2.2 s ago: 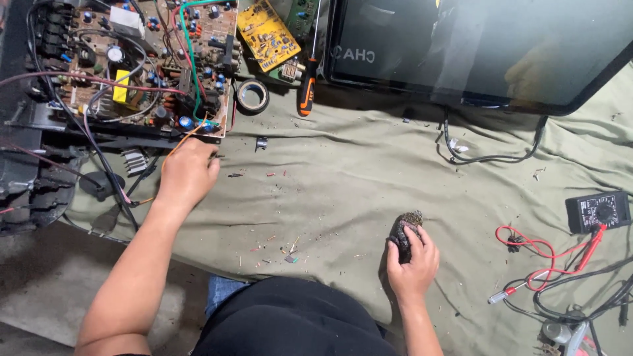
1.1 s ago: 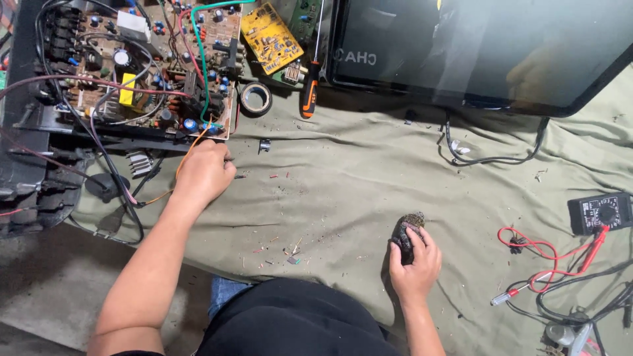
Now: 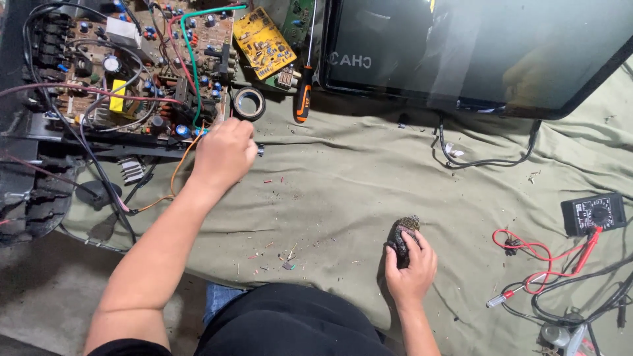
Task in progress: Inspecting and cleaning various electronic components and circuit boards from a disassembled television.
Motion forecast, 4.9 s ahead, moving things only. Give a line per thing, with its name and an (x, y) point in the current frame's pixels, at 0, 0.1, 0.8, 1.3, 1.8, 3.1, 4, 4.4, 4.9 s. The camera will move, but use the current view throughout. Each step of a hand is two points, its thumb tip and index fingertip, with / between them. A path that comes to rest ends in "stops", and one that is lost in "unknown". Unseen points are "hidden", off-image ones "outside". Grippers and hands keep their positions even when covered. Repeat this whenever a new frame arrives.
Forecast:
dark crumpled rag: (403, 237) (402, 237) (403, 232) (300, 174) (405, 237) (333, 235) (264, 269) (238, 258) (264, 202)
left hand: (246, 141)/(246, 136) (251, 128)/(251, 123) (241, 242)/(233, 217) (209, 286)/(218, 286) (256, 277)/(256, 287) (316, 299)/(307, 307) (329, 312)/(309, 293) (312, 319)/(301, 314) (314, 321)/(304, 314)
right hand: (390, 250)/(405, 234) (389, 250)/(404, 234) (391, 237)/(401, 226) (291, 187)/(296, 173) (396, 246)/(403, 228) (336, 251)/(335, 236) (277, 293)/(272, 269) (248, 277)/(246, 263) (275, 219)/(269, 204)

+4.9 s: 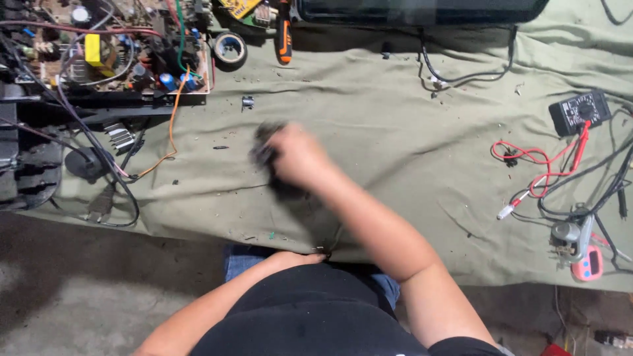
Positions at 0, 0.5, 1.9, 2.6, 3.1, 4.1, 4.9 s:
dark crumpled rag: (267, 146) (255, 121) (346, 202) (240, 180) (190, 214) (192, 208) (376, 144)
left hand: (333, 258)/(320, 258) (332, 255)/(319, 252) (183, 221)/(185, 234) (152, 238)/(154, 237) (162, 231)/(177, 231) (188, 246)/(195, 250) (284, 210)/(283, 207)
right hand: (281, 162)/(272, 149) (270, 137)/(261, 121) (357, 217)/(355, 197) (254, 196)/(249, 177) (209, 223)/(195, 202) (218, 219)/(201, 209) (381, 160)/(382, 140)

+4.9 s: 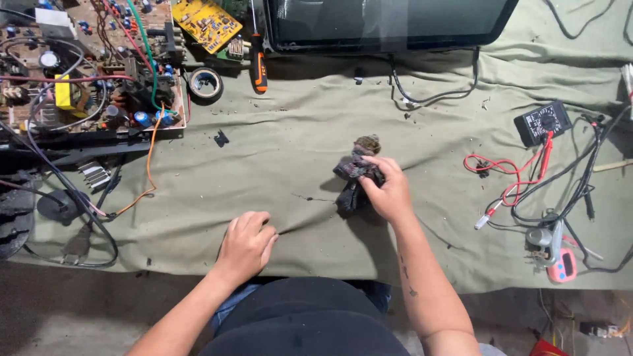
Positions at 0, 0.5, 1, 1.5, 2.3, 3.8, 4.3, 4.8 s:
dark crumpled rag: (359, 165) (283, 114) (233, 132) (223, 116) (230, 136) (226, 126) (212, 165) (180, 204)
left hand: (273, 236)/(271, 233) (277, 246)/(273, 243) (276, 246)/(271, 244) (275, 247)/(269, 247) (271, 247)/(264, 243) (337, 212)/(328, 175) (340, 209)/(337, 175) (341, 208)/(341, 176)
right hand: (365, 180)/(365, 160) (290, 127)/(286, 113) (254, 141)/(241, 124) (242, 122)/(231, 109) (245, 143)/(228, 126) (238, 136)/(229, 118) (232, 175)/(219, 160) (200, 211)/(183, 198)

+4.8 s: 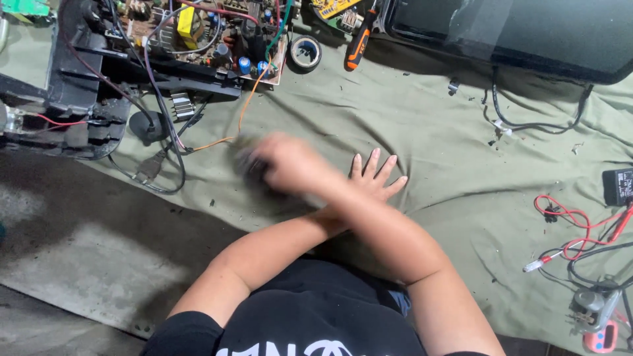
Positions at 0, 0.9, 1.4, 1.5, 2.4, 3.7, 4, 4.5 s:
dark crumpled rag: (252, 163) (226, 220) (368, 182) (389, 186) (377, 180) (408, 184) (463, 193) (456, 196)
finned aluminum heat sink: (183, 105) (183, 105) (183, 105) (183, 105) (187, 116) (277, 145) (340, 134) (339, 133)
left hand: (395, 211)/(402, 181) (396, 215)/(401, 180) (342, 228)/(338, 225) (290, 187)/(293, 190) (190, 137)/(180, 123) (262, 143)/(273, 133) (338, 143)/(345, 131) (304, 144)/(308, 132)
right hand: (269, 175)/(255, 158) (249, 230)/(230, 222) (372, 195)/(375, 174) (395, 195)/(401, 178) (380, 187)/(386, 173) (409, 189)/(418, 176) (462, 202)/(483, 192) (448, 202)/(473, 190)

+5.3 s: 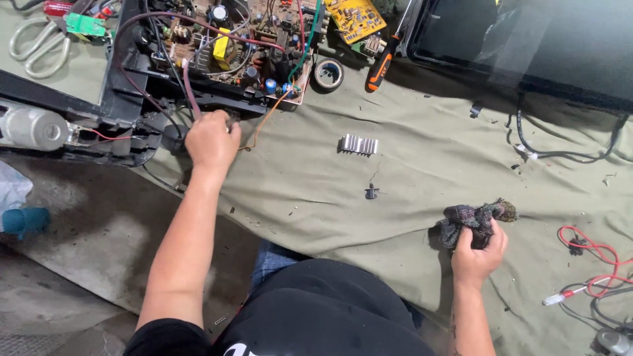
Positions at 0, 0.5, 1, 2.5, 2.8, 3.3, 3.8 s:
small flat metal plate: (222, 119) (203, 123) (222, 128) (344, 183) stops
left hand: (236, 128)/(227, 124) (191, 127)/(194, 118) (206, 125)/(222, 120) (213, 129)/(215, 125) (225, 133)/(224, 134) (223, 134)/(222, 133) (210, 135)/(211, 122)

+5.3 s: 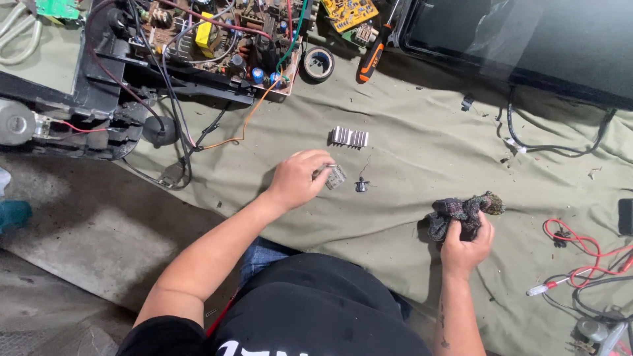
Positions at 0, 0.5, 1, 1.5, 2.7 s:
small dark oblong part: hidden hidden hidden (230, 120) (336, 145)
left hand: (329, 169)/(332, 163) (210, 131)/(212, 126) (209, 134)/(214, 115) (230, 130)/(232, 117) (308, 160)/(310, 155)

